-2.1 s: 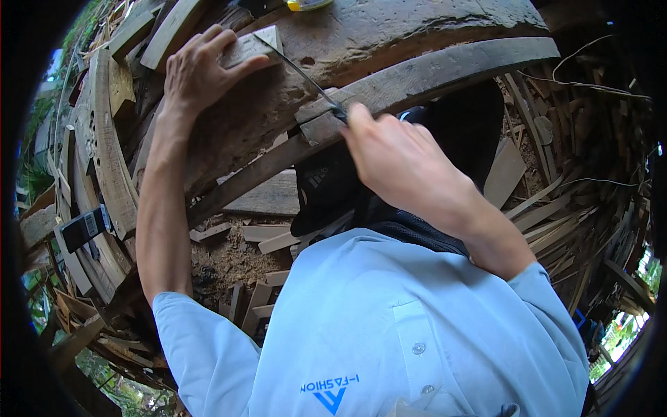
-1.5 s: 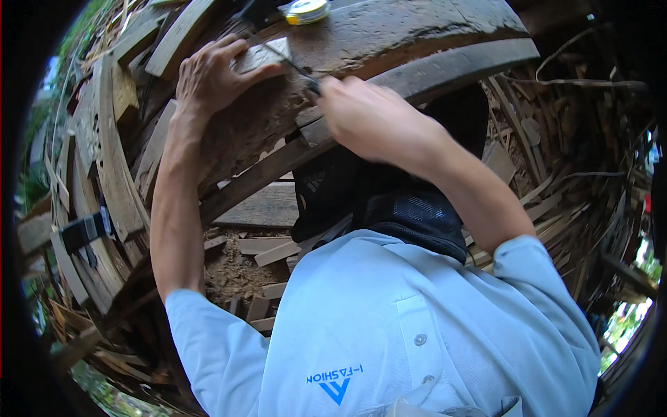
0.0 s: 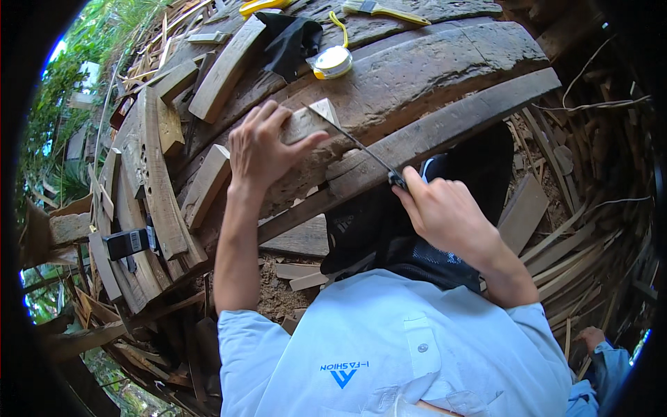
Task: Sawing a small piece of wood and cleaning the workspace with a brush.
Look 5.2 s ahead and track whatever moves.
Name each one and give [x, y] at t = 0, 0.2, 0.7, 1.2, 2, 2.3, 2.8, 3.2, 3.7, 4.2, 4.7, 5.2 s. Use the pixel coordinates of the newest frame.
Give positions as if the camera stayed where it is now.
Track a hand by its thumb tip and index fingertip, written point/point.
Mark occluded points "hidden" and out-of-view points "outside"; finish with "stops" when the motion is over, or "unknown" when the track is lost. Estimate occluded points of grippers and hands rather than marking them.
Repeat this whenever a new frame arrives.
hand saw with black handle: [373, 157] [382, 172] [363, 203] [358, 128] [276, 22] [279, 25] [272, 27] [261, 35] [267, 37] [267, 15] [273, 13] outside
small pale wood block: [299, 126] [293, 144] [278, 183] [263, 95] [228, 38] [225, 38] [226, 37] [226, 37] [231, 39] [238, 48] [249, 43] [258, 45]
left hand: [322, 138]/[285, 122] [322, 154]/[277, 142] [309, 190]/[270, 176] [298, 105]/[256, 93] [255, 34]/[219, 43] [247, 36]/[214, 44] [243, 37]/[216, 43] [236, 39]/[218, 41] [229, 40]/[230, 37] [226, 35]/[239, 47] [239, 38]/[244, 54] [256, 41]/[257, 50]
right hand: [396, 194]/[412, 189] [403, 204]/[417, 196] [390, 233]/[402, 221] [397, 176]/[397, 155] [316, 36]/[326, 32] [312, 35]/[317, 31] [308, 40]/[312, 30] [299, 48]/[300, 29] [300, 50]/[311, 36] [299, 39]/[307, 34] [300, 35]/[308, 29] [306, 21]/[319, 20]

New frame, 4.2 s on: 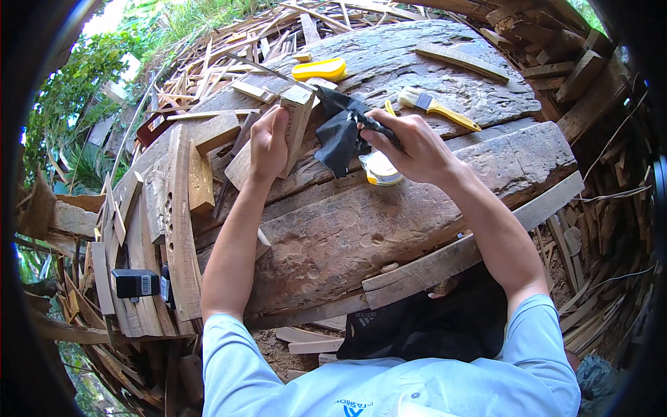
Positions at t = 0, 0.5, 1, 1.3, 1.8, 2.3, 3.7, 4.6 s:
hand saw with black handle: [331, 98] [338, 97] [357, 83] [357, 80] [362, 73] [390, 221] [376, 247] [368, 237]
small pale wood block: [292, 123] [304, 121] [314, 127] [315, 128] [323, 128] [334, 234] [336, 228] [328, 218]
left hand: [284, 108]/[291, 119] [298, 116]/[295, 130] [315, 125]/[309, 128] [316, 125]/[310, 126] [327, 126]/[315, 128] [363, 247]/[325, 224] [363, 248]/[328, 213] [353, 237]/[321, 201]
right hand: [362, 138]/[369, 130] [364, 132]/[370, 124] [372, 116]/[381, 113] [372, 114]/[381, 110] [381, 106]/[389, 98] [425, 253]/[432, 248] [412, 286]/[418, 280] [404, 278]/[413, 274]

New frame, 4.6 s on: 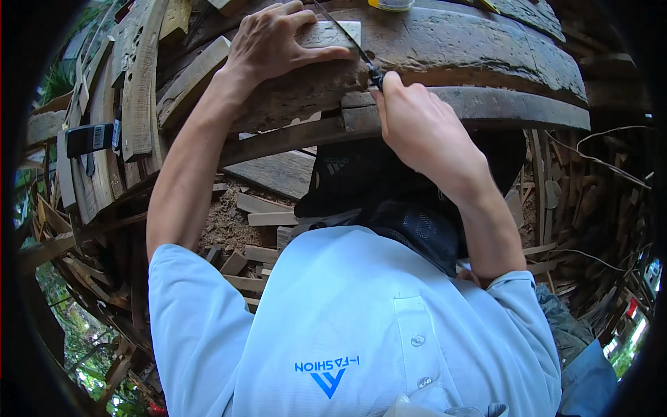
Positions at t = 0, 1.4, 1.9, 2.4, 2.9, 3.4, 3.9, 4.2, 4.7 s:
hand saw with black handle: [360, 52] [371, 56] [362, 44] [380, 66] [378, 66] [371, 49] [383, 46] [401, 77] [365, 35]
small pale wood block: [315, 36] [319, 34] [328, 37] [326, 34] [326, 31] [335, 38] [340, 32] [329, 30] [331, 29]
left hand: [340, 60]/[311, 22] [344, 48]/[317, 12] [350, 59]/[318, 23] [342, 51]/[313, 18] [343, 55]/[313, 20] [355, 64]/[330, 21] [360, 57]/[326, 20] [347, 52]/[320, 12] [355, 52]/[329, 16]
right hand: [394, 108]/[404, 109] [398, 92]/[416, 99] [396, 105]/[416, 111] [412, 136]/[430, 144] [403, 128]/[416, 141] [408, 110]/[421, 114] [413, 106]/[431, 114] [418, 135]/[433, 142] [397, 106]/[411, 104]

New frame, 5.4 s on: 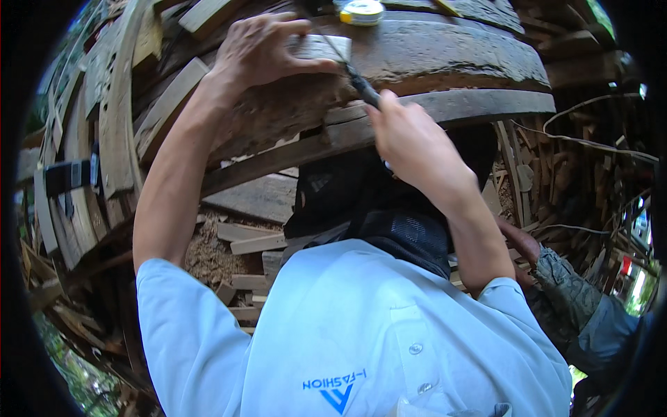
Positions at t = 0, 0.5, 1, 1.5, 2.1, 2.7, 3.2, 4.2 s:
hand saw with black handle: [342, 58] [402, 86] [366, 64] [384, 81] [380, 79] [375, 69] [357, 67] [370, 100]
small pale wood block: [308, 49] [322, 45] [317, 54] [317, 53] [312, 53] [323, 59] [305, 60] [296, 68]
left hand: [330, 68]/[303, 32] [347, 79]/[324, 36] [345, 77]/[317, 41] [346, 86]/[316, 40] [341, 75]/[304, 39] [358, 78]/[315, 47] [344, 77]/[295, 48] [331, 87]/[285, 62]
right hand: [381, 115]/[395, 122] [424, 136]/[424, 129] [401, 109]/[402, 103] [418, 127]/[420, 129] [416, 117]/[420, 119] [410, 104]/[419, 106] [394, 105]/[410, 107] [413, 147]/[430, 149]

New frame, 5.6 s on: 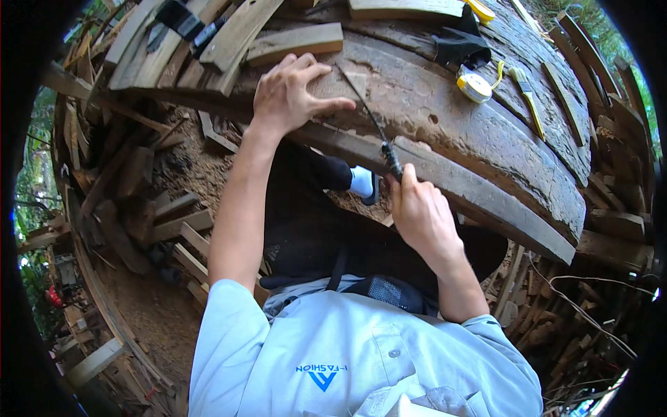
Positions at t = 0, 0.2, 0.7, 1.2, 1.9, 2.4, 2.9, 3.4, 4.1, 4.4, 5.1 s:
hand saw with black handle: [378, 128] [382, 129] [379, 138] [378, 125] [384, 133] [371, 143] [361, 113] [365, 115] [363, 114] [364, 101] [378, 124]
small pale wood block: [329, 87] [331, 90] [331, 89] [330, 79] [336, 85] [330, 91] [331, 86] [310, 93] [326, 92] [331, 85] [345, 95]
left hand: [352, 111]/[322, 71] [359, 117]/[330, 74] [357, 119]/[335, 76] [349, 102]/[324, 67] [359, 114]/[336, 73] [352, 117]/[335, 75] [352, 115]/[337, 72] [241, 68]/[250, 50] [339, 89]/[324, 74] [346, 108]/[327, 70] [353, 120]/[348, 70]
right hand: [392, 180]/[406, 185] [396, 181]/[410, 185] [391, 192]/[403, 200] [395, 179]/[408, 180] [395, 186]/[406, 194] [377, 190]/[390, 199] [366, 173]/[381, 184] [370, 171]/[384, 179] [370, 165]/[383, 163] [374, 158]/[382, 159] [375, 169]/[385, 179]

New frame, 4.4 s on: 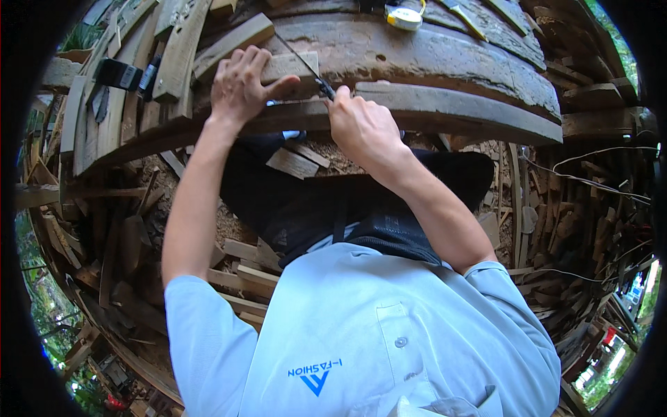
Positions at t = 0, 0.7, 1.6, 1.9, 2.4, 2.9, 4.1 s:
hand saw with black handle: [311, 69] [331, 83] [309, 82] [309, 86] [327, 94] [304, 82] [355, 82]
small pale wood block: [275, 69] [291, 72] [278, 64] [277, 66] [277, 56] [272, 59] [295, 30]
left hand: [297, 83]/[266, 59] [307, 91]/[284, 51] [294, 77]/[272, 47] [299, 82]/[276, 52] [285, 71]/[270, 42] [281, 74]/[267, 44] [308, 43]/[281, 34]
right hand: [341, 113]/[348, 112] [346, 121]/[359, 127] [333, 131]/[343, 126] [333, 125]/[345, 125] [346, 155]/[353, 151] [330, 128]/[335, 123] [375, 140]/[388, 142]

